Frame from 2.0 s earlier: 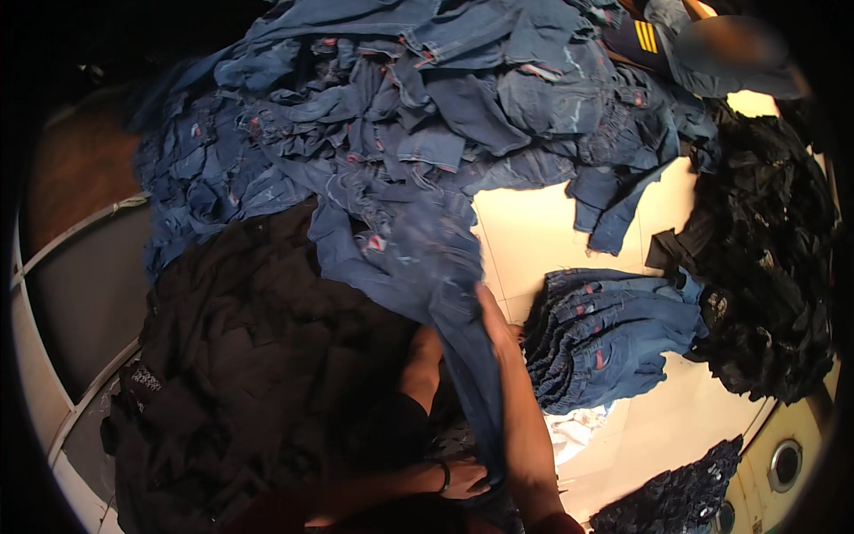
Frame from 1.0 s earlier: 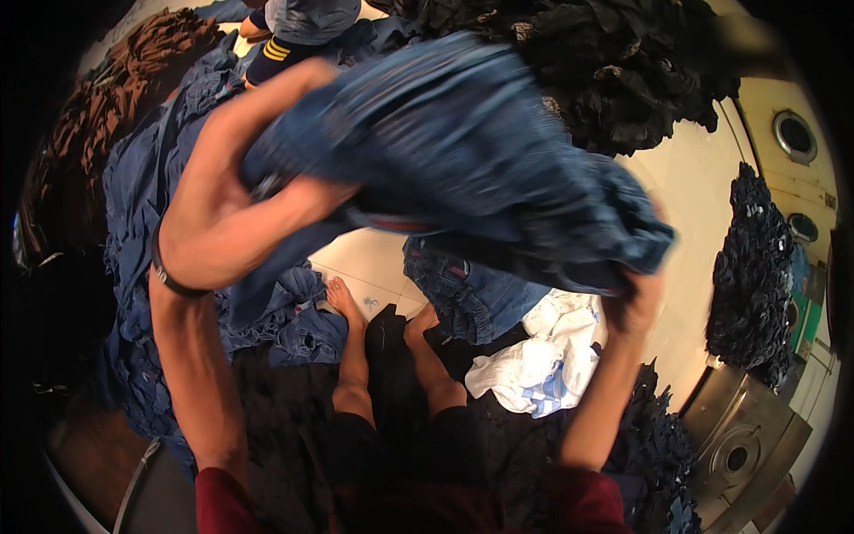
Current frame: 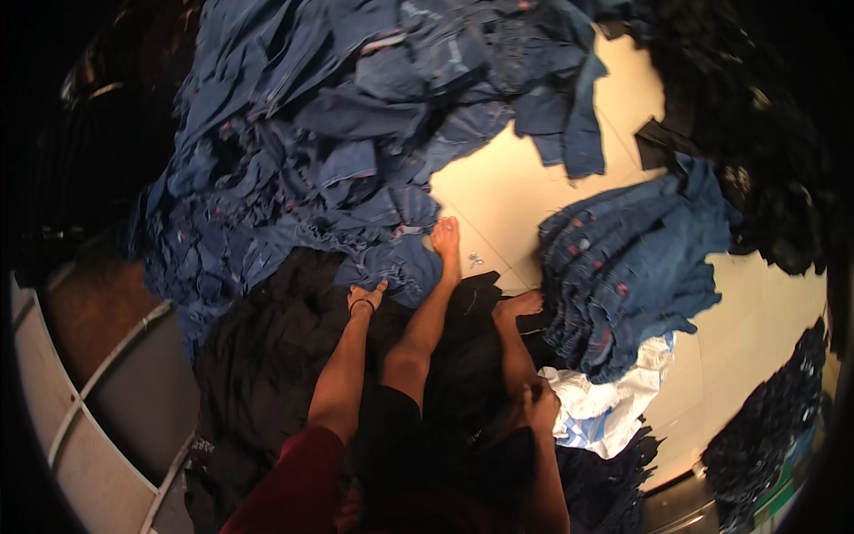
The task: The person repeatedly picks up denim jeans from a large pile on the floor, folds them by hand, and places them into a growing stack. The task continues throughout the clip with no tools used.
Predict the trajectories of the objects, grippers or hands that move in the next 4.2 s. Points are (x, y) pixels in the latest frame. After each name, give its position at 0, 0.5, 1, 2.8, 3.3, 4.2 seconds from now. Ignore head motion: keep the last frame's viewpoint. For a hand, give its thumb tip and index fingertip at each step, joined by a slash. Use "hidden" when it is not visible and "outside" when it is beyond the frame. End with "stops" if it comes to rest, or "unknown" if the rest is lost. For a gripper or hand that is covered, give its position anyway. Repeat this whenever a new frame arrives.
blue denim jeans: (390, 267) (475, 295) (526, 347) (607, 251) stops
blue denim jeans: hidden (349, 234) (349, 234) (355, 236) (383, 274) (669, 333)
left hand: (389, 282)/(358, 288) (497, 355)/(488, 331) (467, 418)/(472, 375) (364, 250)/(331, 268) (418, 359)/(415, 342) (648, 419)/(660, 367)
right hand: (525, 386)/(536, 381) (494, 378)/(523, 351) (550, 445)/(564, 427) (548, 390)/(561, 385) (459, 391)/(489, 345) (702, 447)/(737, 399)

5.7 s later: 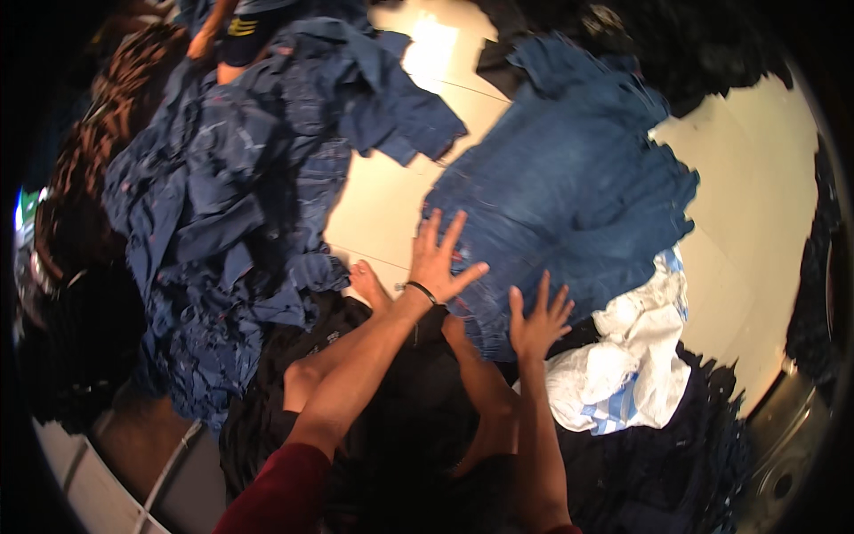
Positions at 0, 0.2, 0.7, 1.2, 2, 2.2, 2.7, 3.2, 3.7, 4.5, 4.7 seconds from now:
blue denim jeans: (318, 271) (318, 271) (336, 273) (246, 380) (261, 427) (310, 426) hidden (545, 199) stops
blue denim jeans: hidden hidden hidden hidden hidden hidden hidden (274, 316) (256, 294) (312, 367) (323, 394)
left hand: (481, 268)/(458, 213) (419, 310)/(403, 274) (306, 274)/(307, 299) (231, 397)/(238, 381) (249, 483)/(242, 464) (190, 451)/(186, 434) unknown
right hand: (510, 294)/(545, 276) (523, 341)/(555, 320) (563, 358)/(586, 338) (302, 402)/(306, 347) (289, 496)/(263, 457) (391, 473)/(366, 430) unknown

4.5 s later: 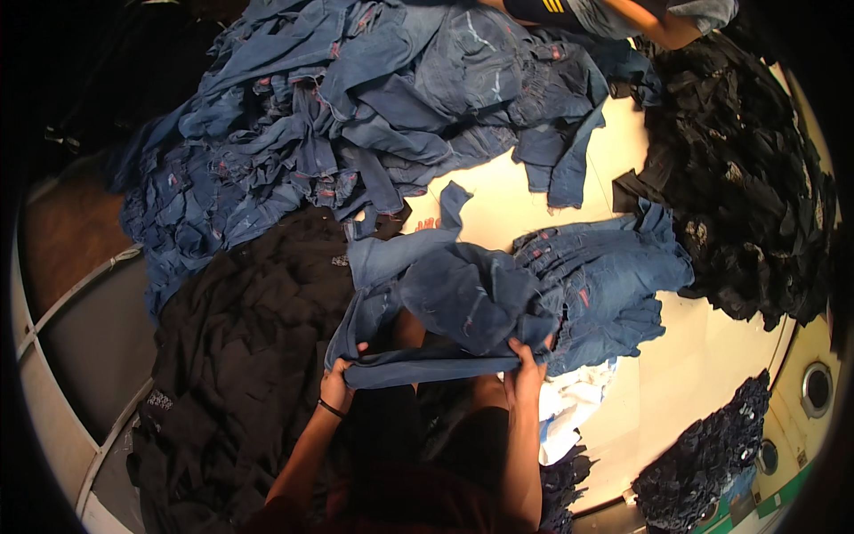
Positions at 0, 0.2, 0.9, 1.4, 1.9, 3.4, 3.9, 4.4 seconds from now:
blue denim jeans: (454, 300) (467, 329) (440, 338) (409, 333) (677, 369) (622, 296) stops
blue denim jeans: hidden hidden hidden hidden hidden (419, 299) (415, 292) (601, 290)
left hand: (345, 357)/(356, 354) (363, 360)/(333, 339) (378, 428)/(377, 405) (347, 416)/(342, 380) (626, 367)/(691, 338) (418, 352)/(399, 335) (375, 276)/(371, 277) (529, 283)/(577, 220)
right hand: (517, 341)/(532, 322) (520, 385)/(540, 358) (437, 432)/(462, 405) (418, 379)/(424, 365) (694, 430)/(718, 389) (444, 319)/(455, 296) (395, 391)/(435, 352) (684, 362)/(687, 343)

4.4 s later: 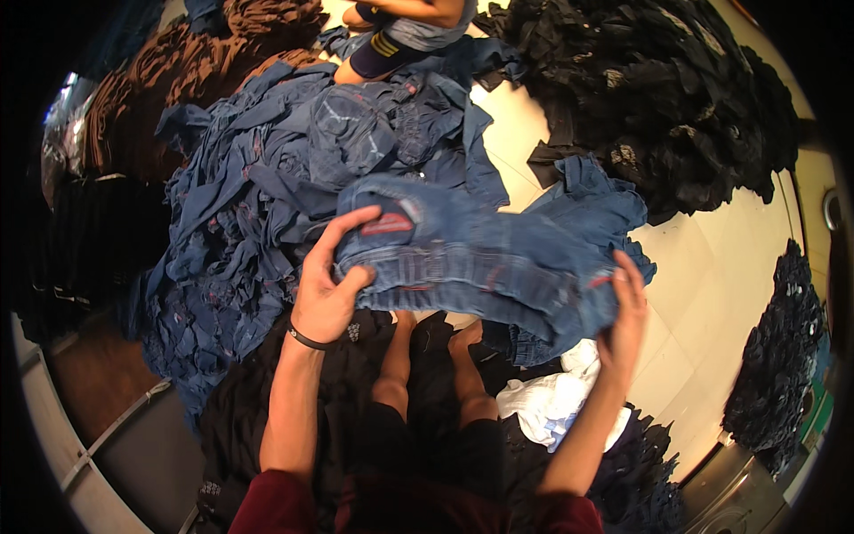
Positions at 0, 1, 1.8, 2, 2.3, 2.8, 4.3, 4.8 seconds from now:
blue denim jeans: (480, 260) (564, 259) (564, 259) (564, 259) (564, 259) (564, 259) hidden hidden
blue denim jeans: hidden hidden (453, 235) (433, 279) (427, 285) (721, 255) (787, 344) (557, 277)
left hand: (364, 283)/(372, 223) (407, 274)/(401, 268) (444, 281)/(458, 259) (436, 351)/(459, 330) (483, 379)/(479, 342) (657, 345)/(652, 257) (816, 319)/(828, 298) (474, 289)/(470, 280)
right hand: (614, 277)/(616, 258) (498, 396)/(494, 400) (479, 346)/(493, 339) (441, 310)/(457, 292) (462, 286)/(459, 249) unknown

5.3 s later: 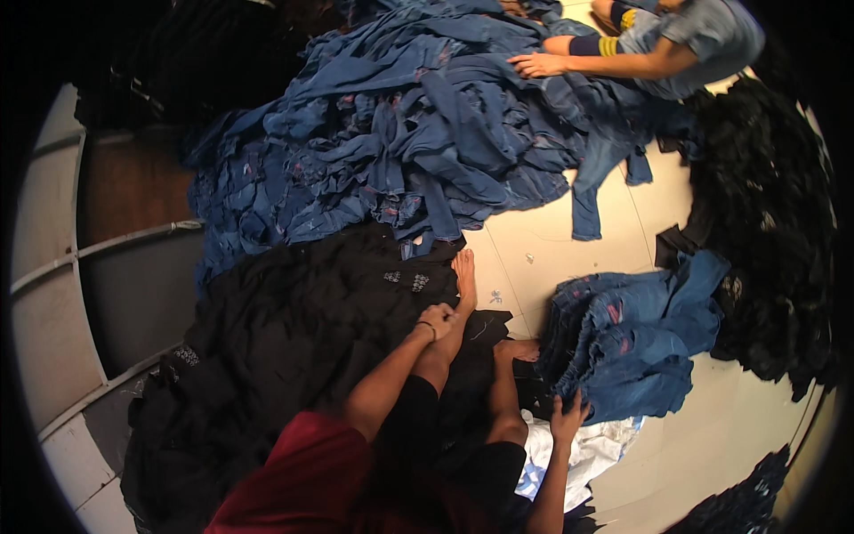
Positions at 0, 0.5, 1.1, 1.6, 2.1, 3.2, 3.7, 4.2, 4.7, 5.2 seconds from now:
blue denim jeans: (394, 200) (391, 184) (459, 356) (471, 364) (646, 312) (635, 350) stops
blue denim jeans: hidden hidden hidden hidden hidden (399, 192) (402, 194) (413, 317) (498, 372) (505, 355)
left hand: (458, 317)/(450, 314) (409, 206)/(396, 197) (437, 397)/(420, 340) (430, 421)/(416, 393) (668, 293)/(683, 267) (407, 228)/(394, 230) (409, 203)/(404, 207) (431, 385)/(425, 365) (461, 447)/(445, 438) (478, 341)/(492, 344)
right hand: (555, 398)/(580, 388) (564, 405)/(599, 409) (480, 412)/(479, 402) (479, 401)/(492, 391) (706, 396)/(721, 358) (560, 443)/(577, 448) (566, 442)/(585, 439) (470, 371)/(487, 353) (504, 413)/(519, 400) (514, 399)/(533, 370)

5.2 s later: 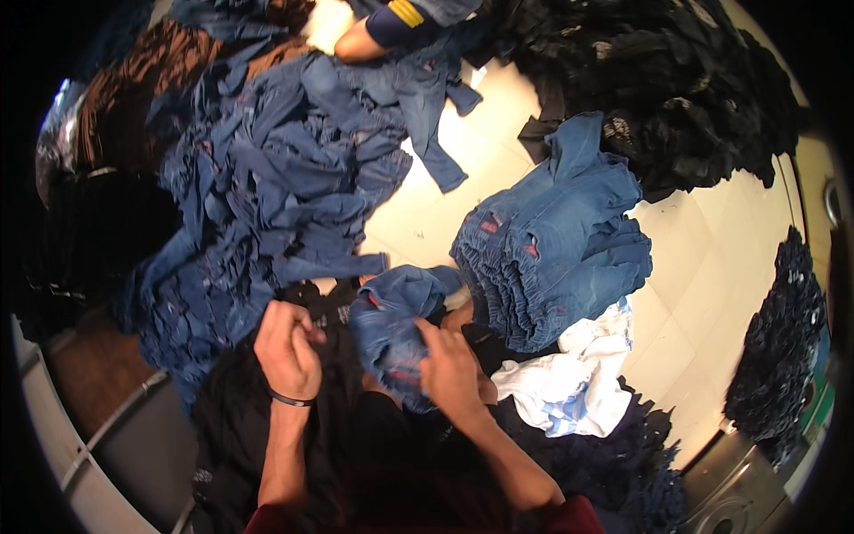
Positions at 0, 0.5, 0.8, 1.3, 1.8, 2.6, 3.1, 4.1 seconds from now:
blue denim jeans: (400, 327) (530, 246) (759, 253) (572, 245) (563, 236) stops
blue denim jeans: hidden hidden hidden hidden (312, 235) (318, 234) (403, 306) (401, 314)
left hand: (315, 327)/(328, 323) (476, 233)/(531, 137) unknown
right hand: (422, 358)/(418, 325) (590, 313)/(595, 255) (797, 393)/(822, 341) (532, 346)/(557, 325) (492, 371)/(509, 353) (482, 360)/(505, 342) (498, 367)/(507, 367) (459, 301)/(457, 284)

